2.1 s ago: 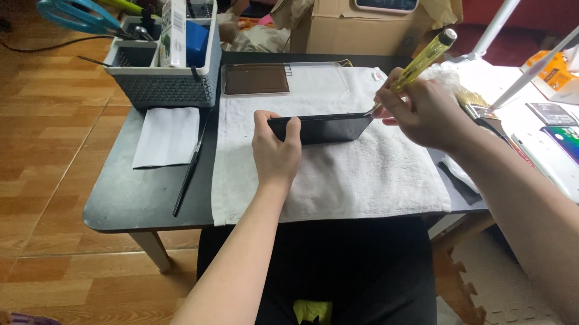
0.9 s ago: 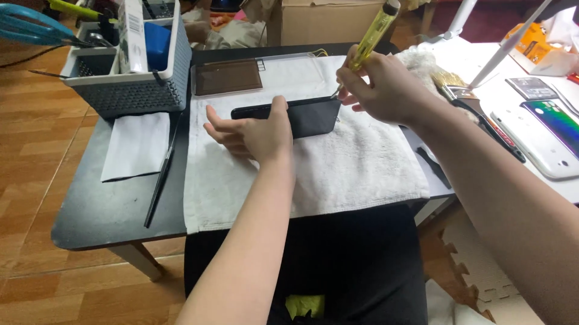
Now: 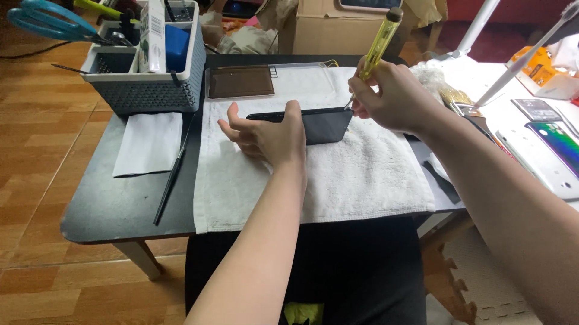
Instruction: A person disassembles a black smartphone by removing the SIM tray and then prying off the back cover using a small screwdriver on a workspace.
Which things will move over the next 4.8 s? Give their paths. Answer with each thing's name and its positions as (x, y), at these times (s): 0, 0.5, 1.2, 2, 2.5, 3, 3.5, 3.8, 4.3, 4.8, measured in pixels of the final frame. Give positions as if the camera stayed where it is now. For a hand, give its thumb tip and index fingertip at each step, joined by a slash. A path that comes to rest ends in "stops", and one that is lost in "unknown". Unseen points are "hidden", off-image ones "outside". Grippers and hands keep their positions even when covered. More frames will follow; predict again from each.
yellow-handled screwdriver: (373, 58) (376, 64) (333, 63) (358, 61) (363, 60) (371, 62) (371, 61) (369, 61) (377, 66) (369, 84)
left hand: (292, 107)/(242, 107) (291, 110)/(244, 108) (297, 119)/(238, 110) (296, 119)/(239, 110) (289, 113)/(242, 113) (290, 111)/(243, 110) (291, 113)/(244, 111) (294, 118)/(240, 109) (293, 117)/(241, 110) (292, 109)/(245, 107)
right hand: (350, 82)/(357, 107) (351, 85)/(354, 107) (309, 85)/(315, 100) (337, 82)/(341, 98) (342, 85)/(349, 103) (347, 86)/(354, 109) (348, 84)/(356, 109) (349, 86)/(354, 102) (354, 89)/(353, 101) (347, 99)/(351, 100)

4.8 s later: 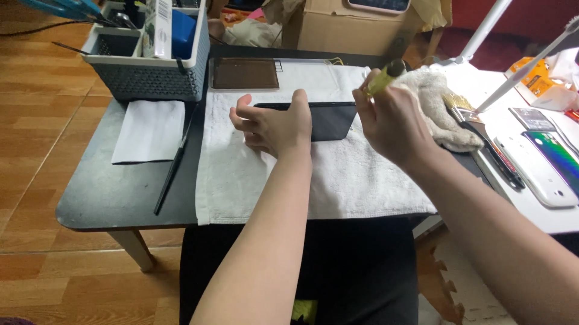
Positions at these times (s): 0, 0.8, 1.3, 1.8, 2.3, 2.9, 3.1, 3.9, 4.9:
black smartphone: (309, 121) (311, 122) (312, 125) (308, 122) (305, 115) (295, 139) (302, 152) (298, 149) (299, 145)
yellow-handled screwdriver: (379, 83) (399, 68) (400, 70) (398, 79) (419, 96) (411, 153) (412, 164) (394, 146) (402, 171)
left hand: (300, 104)/(252, 99) (297, 105)/(250, 101) (300, 115)/(254, 104) (296, 114)/(254, 107) (268, 95)/(264, 97) (351, 118)/(338, 121) (354, 144)/(341, 135) (328, 166)/(312, 127) (337, 160)/(317, 131)
right hand: (356, 97)/(360, 98) (364, 87)/(367, 93) (365, 91)/(367, 107) (362, 97)/(365, 105) (391, 91)/(383, 100) (399, 130)/(384, 145) (396, 144)/(388, 155) (371, 139)/(375, 146) (373, 165)/(382, 160)

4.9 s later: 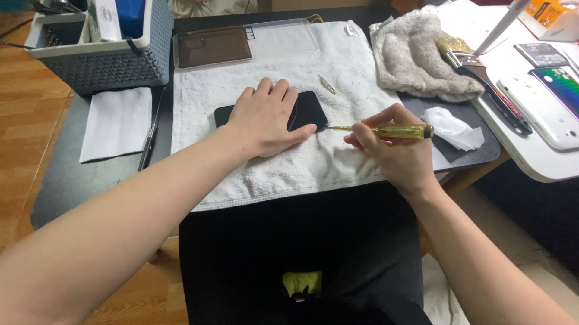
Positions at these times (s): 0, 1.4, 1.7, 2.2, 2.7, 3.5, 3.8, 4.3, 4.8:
yellow-handled screwdriver: (382, 130) (385, 127) (381, 141) (384, 133) (386, 129) (389, 127) (390, 118) (386, 108) (383, 105)
left hand: (313, 128)/(291, 99) (315, 125)/(287, 104) (316, 129)/(288, 104) (332, 128)/(299, 100) (334, 128)/(299, 102) (331, 127)/(299, 104) (331, 125)/(298, 104) (329, 128)/(298, 103) (322, 134)/(295, 105)
right hand: (350, 128)/(361, 121) (362, 123)/(369, 120) (348, 139)/(348, 130) (353, 130)/(351, 122) (360, 122)/(352, 121) (360, 121)/(353, 121) (366, 112)/(359, 110) (369, 100)/(369, 105) (371, 98)/(361, 107)

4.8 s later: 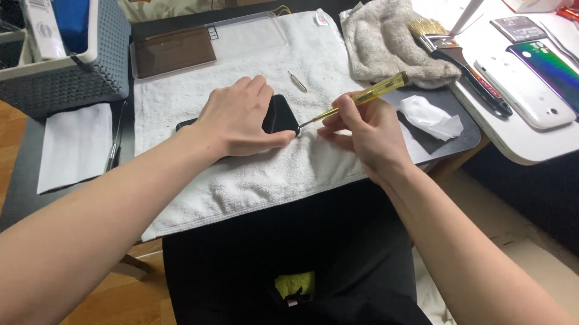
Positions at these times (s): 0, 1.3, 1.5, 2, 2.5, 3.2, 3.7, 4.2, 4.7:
yellow-handled screwdriver: (355, 101) (334, 72) (333, 85) (336, 72) (354, 87) (352, 90) (353, 90) (344, 96) (339, 102)
left hand: (295, 137)/(265, 108) (296, 136)/(268, 106) (296, 135)/(267, 108) (295, 134)/(265, 110) (296, 134)/(265, 110) (294, 134)/(266, 108) (292, 135)/(266, 108) (289, 144)/(266, 110) (286, 154)/(277, 108)
right hand: (341, 95)/(333, 105) (304, 90)/(304, 92) (301, 99)/(302, 98) (307, 90)/(308, 94) (325, 96)/(326, 103) (327, 96)/(326, 103) (327, 94)/(327, 103) (318, 99)/(318, 106) (313, 110)/(316, 114)

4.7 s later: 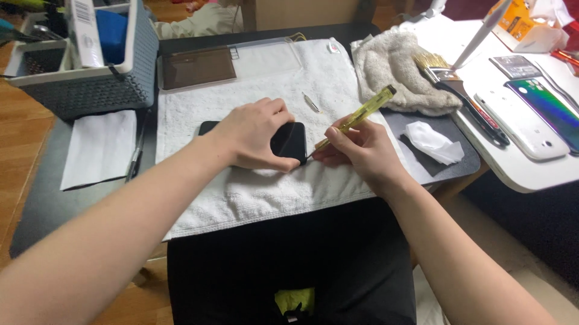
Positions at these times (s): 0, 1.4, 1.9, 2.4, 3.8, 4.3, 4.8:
left hand: (298, 168)/(291, 125) (312, 155)/(291, 118) (312, 152)/(291, 117) (312, 155)/(291, 120) (308, 152)/(295, 117) (308, 153)/(294, 112) (310, 152)/(294, 109)
right hand: (327, 129)/(329, 133) (327, 129)/(329, 132) (349, 111)/(331, 132) (348, 109)/(333, 124) (334, 117)/(335, 124) (337, 116)/(342, 120) (342, 113)/(342, 121)

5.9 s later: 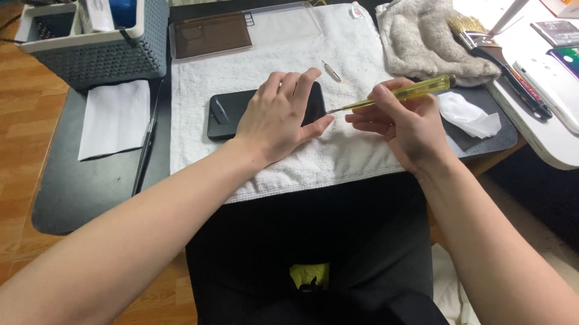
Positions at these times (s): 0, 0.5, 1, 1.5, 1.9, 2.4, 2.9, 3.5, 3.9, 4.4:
black smartphone: (267, 111) (266, 113) (266, 114) (266, 112) (268, 113) (278, 101) (268, 116) stops
yellow-handled screwdriver: (392, 96) (388, 95) (385, 92) (387, 93) (389, 92) (408, 88) (386, 91) (349, 124) (348, 123) (346, 114)
left hand: (333, 119)/(317, 75) (333, 119)/(318, 83) (334, 125)/(316, 94) (331, 125)/(311, 99) (334, 124)/(312, 99) (333, 66)/(302, 32) (306, 112)/(275, 52) (305, 100)/(282, 49) (302, 112)/(272, 65) (302, 114)/(285, 47)
right hand: (378, 85)/(374, 95) (369, 88)/(362, 99) (369, 85)/(358, 99) (378, 82)/(364, 96) (381, 80)/(367, 95) (407, 73)/(392, 89) (366, 84)/(364, 99) (323, 115)/(334, 128) (321, 115)/(332, 128) (317, 116)/(325, 121)

